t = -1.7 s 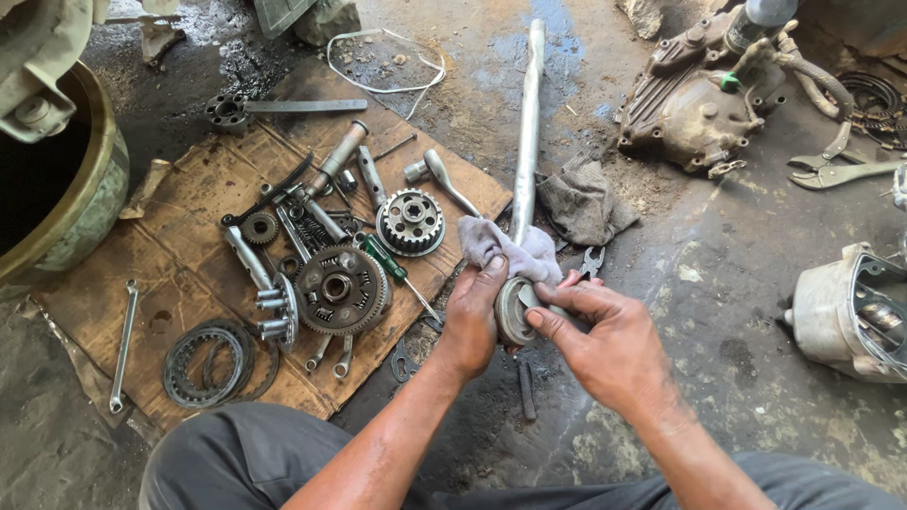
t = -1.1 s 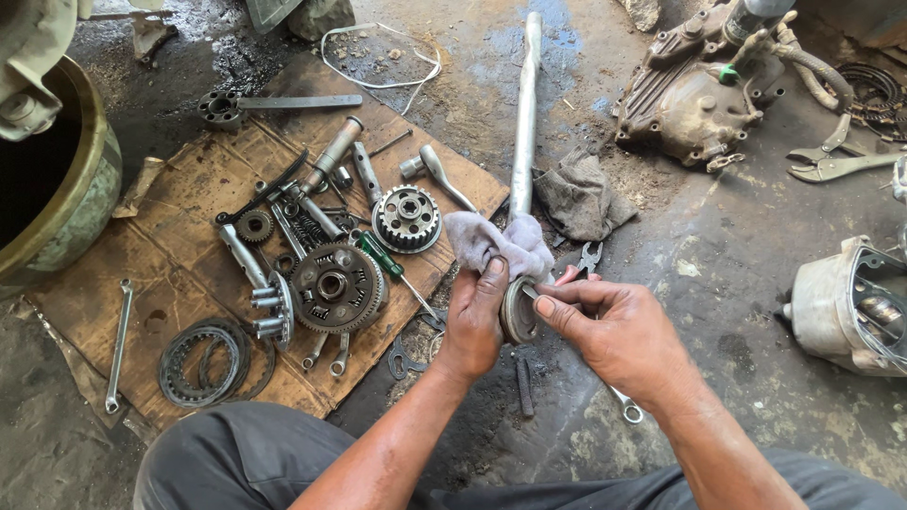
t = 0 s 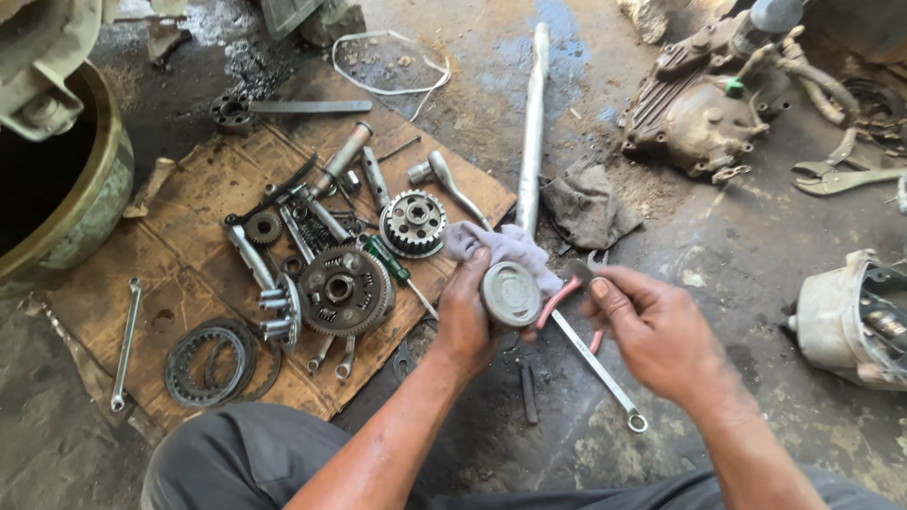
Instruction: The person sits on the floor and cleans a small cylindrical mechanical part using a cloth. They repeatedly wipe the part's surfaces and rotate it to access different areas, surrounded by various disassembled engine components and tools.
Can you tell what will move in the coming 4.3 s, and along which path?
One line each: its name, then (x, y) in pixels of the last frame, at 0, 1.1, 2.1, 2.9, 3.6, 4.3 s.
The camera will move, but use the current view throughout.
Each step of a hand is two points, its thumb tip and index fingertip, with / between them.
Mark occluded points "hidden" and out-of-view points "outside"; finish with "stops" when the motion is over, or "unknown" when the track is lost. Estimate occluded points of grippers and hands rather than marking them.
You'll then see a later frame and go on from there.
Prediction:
light purple cloth: (506, 251) (543, 317) (529, 333) (529, 341) (527, 351) (526, 349)
flat metal scraper blade: (595, 283) (586, 305) (572, 308) (572, 305) (573, 294) (570, 296)
left hand: (479, 248)/(524, 255) (493, 245)/(539, 280) (504, 261)/(531, 270) (509, 253)/(534, 271) (505, 248)/(530, 276) (505, 248)/(526, 273)
right hand: (595, 290)/(581, 279) (561, 299)/(562, 283) (547, 305)/(552, 285) (552, 302)/(554, 280) (555, 294)/(553, 273) (549, 294)/(549, 273)

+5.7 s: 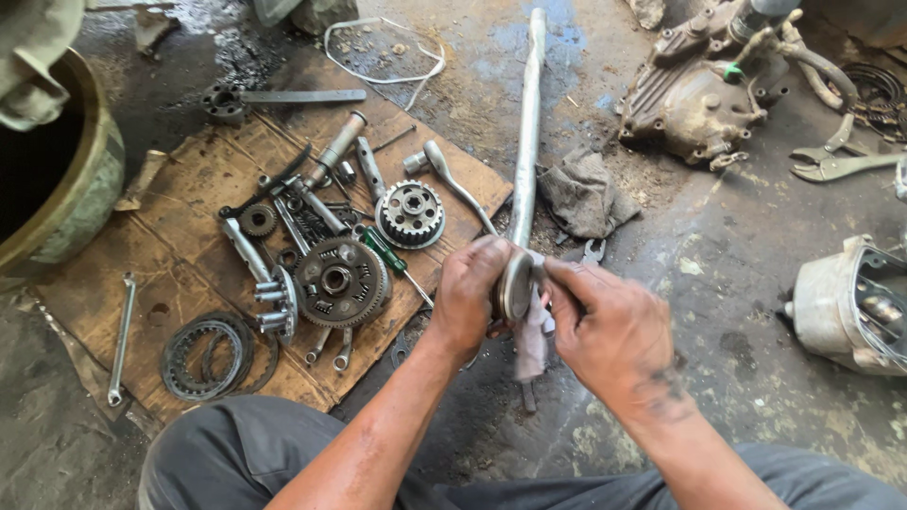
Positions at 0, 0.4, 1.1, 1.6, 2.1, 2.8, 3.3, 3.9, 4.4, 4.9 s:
round metal piston: (513, 286) (518, 283) (518, 296) (494, 260) (503, 288) (489, 281) (489, 289) (498, 289) (515, 302) (515, 307)
light purple cloth: (531, 337) (544, 334) (510, 347) (530, 299) (491, 238) (495, 241) (495, 247) (528, 317) (527, 339) (529, 261)
flat metal scraper blade: (572, 292) (584, 287) (570, 297) (626, 274) (540, 280) (531, 311) (533, 316) (624, 316) (564, 301) (561, 311)
left hand: (499, 241)/(526, 268) (495, 240)/(529, 264) (507, 251)/(528, 270) (461, 230)/(498, 222) (465, 249)/(501, 255) (454, 244)/(491, 245) (460, 248)/(497, 250) (468, 252)/(493, 246) (496, 269)/(525, 258) (497, 267)/(533, 276)
right hand: (547, 283)/(547, 264) (557, 279)/(552, 257) (548, 299)/(552, 283) (610, 261)/(603, 248) (538, 278)/(530, 248) (504, 301)/(490, 264) (507, 299)/(495, 276) (599, 254)/(591, 233) (546, 303)/(556, 281) (540, 310)/(549, 293)

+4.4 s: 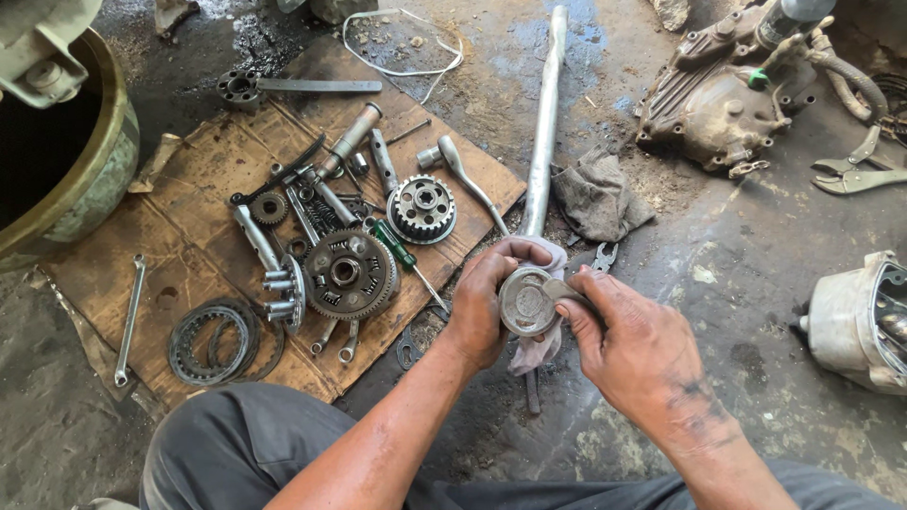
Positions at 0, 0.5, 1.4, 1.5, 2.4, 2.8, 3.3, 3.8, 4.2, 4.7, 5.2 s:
round metal piston: (529, 302) (529, 307) (533, 324) (534, 311) (536, 304) (539, 310) (546, 307) (544, 309) (540, 317) stops
light purple cloth: (540, 340) (546, 261) (519, 364) (526, 354) (557, 337) (542, 347) (554, 355) (553, 362) (552, 368) (540, 372) (526, 271)
flat metal scraper blade: (581, 303) (577, 314) (584, 326) (582, 318) (601, 298) (581, 314) (603, 295) (600, 298) (583, 310) (591, 312) (593, 314)
left hand: (512, 267)/(541, 258) (513, 266)/(549, 277) (531, 274)/(555, 299) (518, 269)/(550, 279) (516, 269)/(540, 248) (521, 275)/(545, 254) (524, 254)/(547, 263) (514, 263)/(541, 273) (503, 280)/(529, 286) (506, 278)/(536, 287) (509, 274)/(534, 283)
right hand: (563, 304)/(574, 283) (556, 311)/(566, 295) (553, 319)/(542, 280) (563, 318)/(569, 296) (587, 305)/(583, 266) (563, 321)/(563, 296) (594, 294)/(596, 297) (581, 300)/(589, 281) (560, 306)/(569, 291) (568, 305)/(558, 282) (573, 300)/(557, 284)

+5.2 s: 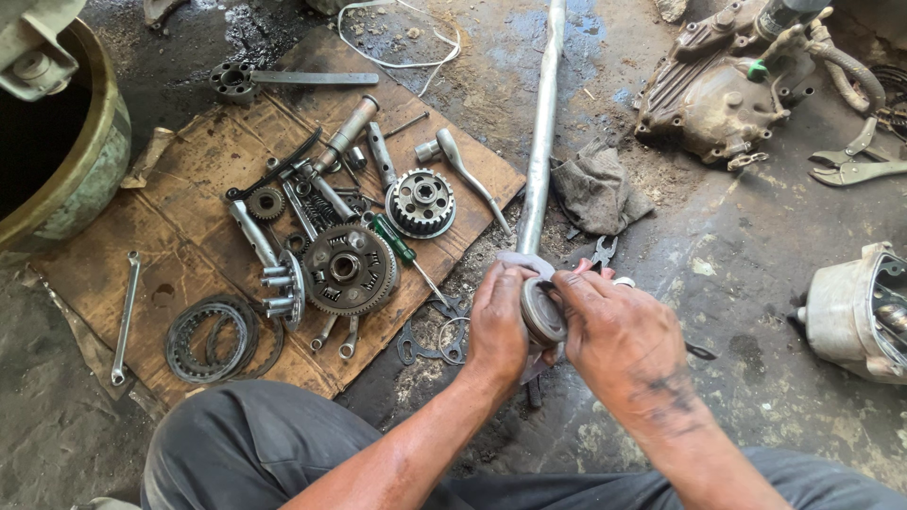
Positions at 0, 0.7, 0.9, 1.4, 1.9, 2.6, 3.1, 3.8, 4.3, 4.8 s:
light purple cloth: (527, 265) (538, 361) (534, 361) (544, 353) (517, 254) (530, 251) (544, 254) (557, 262) (555, 367) (542, 367)
flat metal scraper blade: (595, 307) (581, 303) (586, 308) (591, 297) (599, 303) (606, 301) (617, 303) (603, 319) stops
left hand: (510, 268)/(535, 277) (504, 275)/(527, 275) (508, 270)/(533, 273) (503, 260)/(531, 264) (518, 263)/(534, 274) (528, 258)/(546, 269) (517, 257)/(539, 268) (533, 266)/(552, 279) stops
right hand: (574, 294)/(559, 278) (565, 296)/(555, 274) (571, 298)/(555, 278) (570, 290)/(570, 268) (569, 293)/(568, 271) (577, 292)/(571, 273) (592, 287)/(589, 273) (570, 304)/(572, 285) (576, 306)/(575, 289) (591, 308)/(573, 278)

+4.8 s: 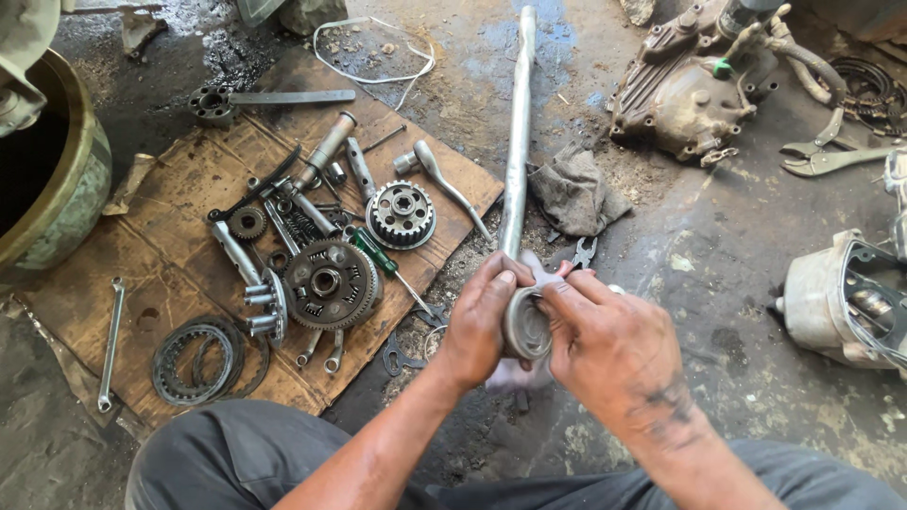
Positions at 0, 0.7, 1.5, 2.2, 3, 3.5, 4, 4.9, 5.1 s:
round metal piston: (527, 324) (507, 314) (518, 313) (513, 308) (508, 307) (496, 298) stops
light purple cloth: (519, 371) (543, 331) (510, 244) (501, 241) stops
flat metal scraper blade: (574, 315) (592, 279) (555, 309) (553, 315) (554, 312) (547, 318) (542, 322) stops
left hand: (506, 277)/(526, 289) (491, 260)/(516, 268) (503, 281)/(513, 271) (491, 280)/(504, 270) (485, 283)/(501, 273) (470, 271)/(490, 263) (461, 272)/(483, 263) (467, 265)/(489, 258) (467, 267)/(488, 257)
right hand: (560, 310)/(541, 282) (574, 277)/(568, 248) (535, 309)/(530, 291) (530, 309)/(537, 288) (525, 301)/(532, 282) (520, 296)/(527, 283) (514, 301)/(517, 280) (507, 309)/(512, 286) (511, 303)/(514, 284)

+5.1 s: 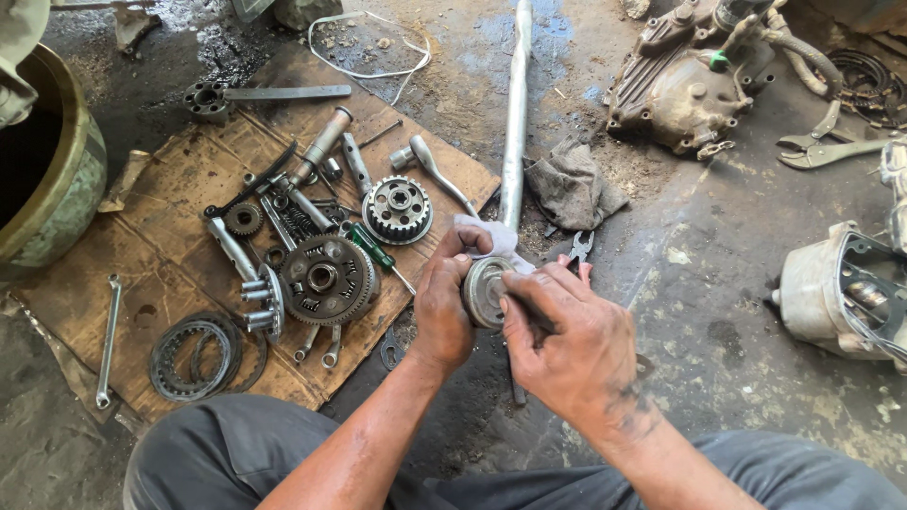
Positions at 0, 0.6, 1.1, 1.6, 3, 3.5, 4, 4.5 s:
round metal piston: (489, 292) (490, 289) (490, 292) (490, 293) (492, 307) (484, 338) (487, 322) (491, 330)
light purple cloth: (493, 239) (491, 235) (497, 238) (499, 237) (516, 352) (481, 390) (512, 367) (506, 330)
flat metal scraper blade: (536, 315) (541, 308) (553, 299) (553, 303) (556, 303) (582, 334) (573, 327) (620, 315)
left hand: (463, 260)/(485, 250) (466, 259)/(486, 254) (460, 259)/(480, 249) (462, 255)/(487, 253) (482, 260)/(509, 275) (500, 287)/(512, 311) (494, 271)/(510, 294) (499, 325)/(497, 309)
right hand: (507, 295)/(510, 276) (510, 293)/(517, 273) (520, 276)/(524, 264) (520, 290)/(533, 272) (520, 298)/(521, 274) (502, 326)/(502, 309) (507, 313)/(511, 295) (583, 358)/(576, 345)

